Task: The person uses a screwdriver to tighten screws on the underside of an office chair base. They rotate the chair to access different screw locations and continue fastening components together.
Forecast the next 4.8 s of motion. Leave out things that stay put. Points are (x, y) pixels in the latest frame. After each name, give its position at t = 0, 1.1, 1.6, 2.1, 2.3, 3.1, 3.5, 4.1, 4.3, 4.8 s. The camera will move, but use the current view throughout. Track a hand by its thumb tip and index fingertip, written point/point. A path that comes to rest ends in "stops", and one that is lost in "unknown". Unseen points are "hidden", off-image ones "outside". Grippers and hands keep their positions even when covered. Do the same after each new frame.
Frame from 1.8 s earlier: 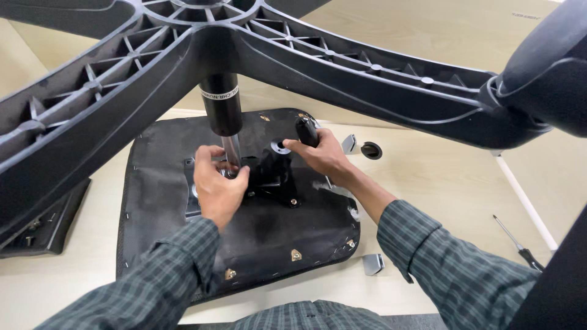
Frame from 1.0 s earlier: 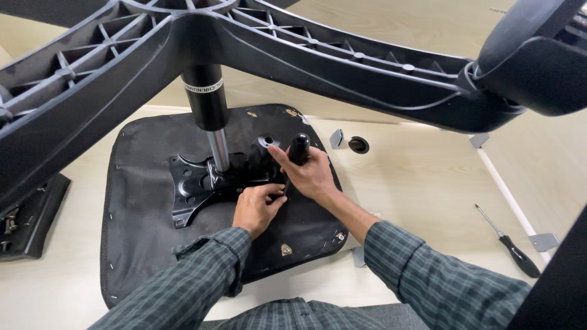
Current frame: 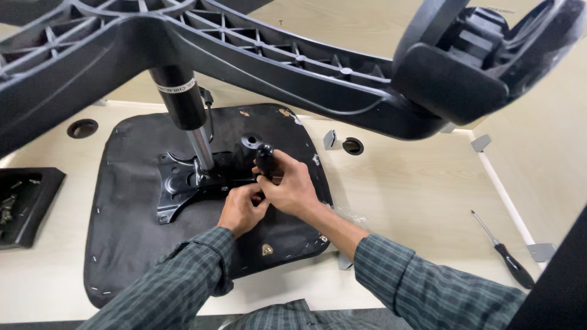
black-handled screwdriver with thick grip: (266, 166) (279, 161) (278, 156) (268, 161) (267, 159) (280, 165) (275, 171) (282, 162) (289, 158) (296, 196)
right hand: (261, 178)/(260, 163) (266, 172)/(269, 163) (269, 170)/(272, 152) (261, 174)/(268, 157) (258, 173)/(259, 156) (267, 176)/(271, 160) (263, 177)/(265, 173) (269, 174)/(270, 165) (276, 164)/(282, 145) (276, 186)/(281, 195)

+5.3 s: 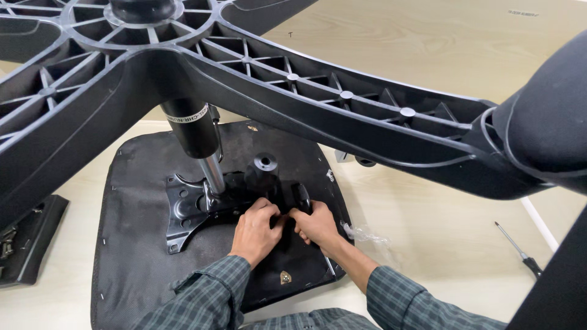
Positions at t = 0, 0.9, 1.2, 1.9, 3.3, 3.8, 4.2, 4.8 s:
black-handled screwdriver with thick grip: (310, 216) (309, 219) (309, 219) (310, 217) (309, 217) (321, 190) (304, 189) (306, 188)
right hand: (291, 211)/(296, 218) (291, 212)/(295, 221) (292, 212)/(296, 223) (292, 211)/(295, 221) (291, 210)/(294, 220) (313, 176)/(309, 192) (285, 187)/(300, 198) (284, 186)/(297, 196)

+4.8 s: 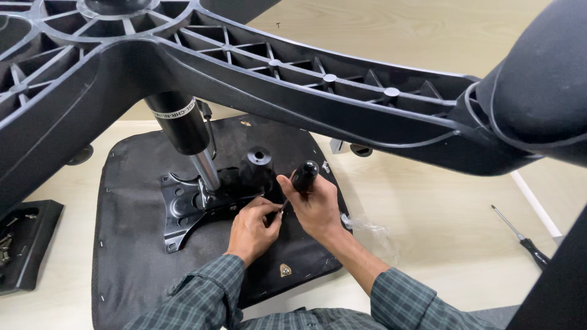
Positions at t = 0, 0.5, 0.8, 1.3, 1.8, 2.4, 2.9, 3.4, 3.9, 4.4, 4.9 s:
black-handled screwdriver with thick grip: (301, 182) (291, 178) (275, 180) (293, 177) (276, 188) (295, 175) (322, 197) (308, 215) stops
right hand: (278, 180)/(292, 190) (275, 184)/(288, 181) (272, 195)/(279, 175) (282, 191)/(281, 174) (271, 199)/(271, 183) (286, 189)/(282, 176) (303, 194)/(309, 197) (291, 209)/(296, 215) stops

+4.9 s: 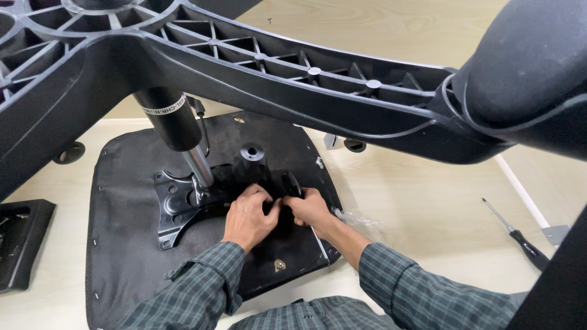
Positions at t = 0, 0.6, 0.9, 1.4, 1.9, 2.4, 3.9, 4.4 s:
black-handled screwdriver with thick grip: (300, 205) (299, 204) (299, 205) (298, 205) (299, 205) (303, 202) (296, 179) (307, 181)
right hand: (283, 199)/(288, 205) (284, 199)/(287, 203) (284, 198)/(288, 203) (284, 198)/(288, 202) (282, 198)/(289, 203) (290, 187)/(290, 193) (276, 187)/(281, 163) (297, 173)/(295, 172)

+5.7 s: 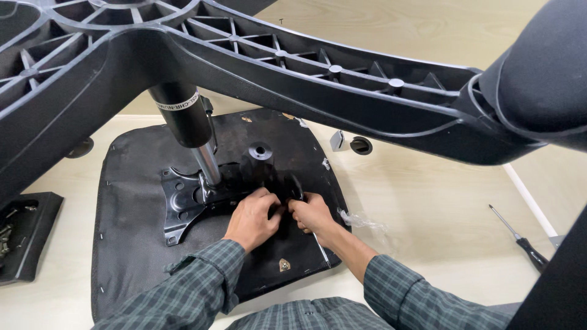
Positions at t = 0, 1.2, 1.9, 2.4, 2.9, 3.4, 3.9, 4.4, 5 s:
black-handled screwdriver with thick grip: (304, 209) (303, 207) (304, 209) (303, 207) (304, 207) (305, 208) (305, 208) (286, 203) (235, 219)
small metal screw: hidden hidden hidden hidden hidden hidden hidden (257, 190) (204, 201)
left hand: (281, 211)/(277, 206) (278, 212)/(283, 200) (281, 210)/(281, 202) (279, 212)/(278, 205) (280, 211)/(282, 200) (280, 213)/(283, 203) (279, 215)/(275, 211) (251, 193)/(258, 191) (199, 207)/(208, 203)
right hand: (291, 206)/(292, 208) (290, 205)/(292, 207) (291, 205)/(292, 207) (291, 205)/(292, 206) (291, 205)/(291, 206) (292, 206)/(293, 206) (292, 204)/(294, 206) (271, 190)/(258, 196) (218, 210)/(204, 211)

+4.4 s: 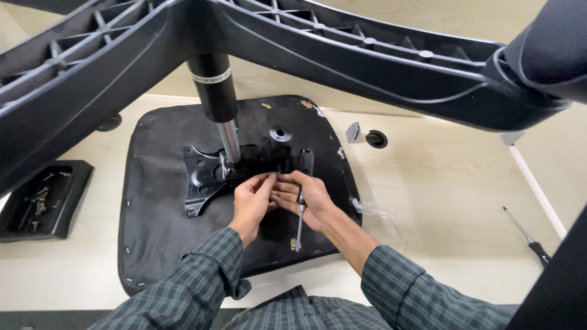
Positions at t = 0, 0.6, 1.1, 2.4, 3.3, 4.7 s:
black-handled screwdriver with thick grip: (304, 188) (255, 198) (258, 198) (192, 79) (178, 70) (153, 69)
small metal screw: (276, 174) (227, 181) hidden hidden hidden (89, 172)
left hand: (271, 176)/(277, 175) (221, 185)/(229, 183) (194, 193)/(195, 187) (199, 196)/(202, 189) (184, 191)/(189, 183) (95, 171)/(86, 166)
right hand: (290, 174)/(277, 180) (240, 189)/(227, 189) (244, 187)/(231, 187) (190, 98)/(185, 99) (162, 88)/(177, 90) (130, 79)/(149, 79)

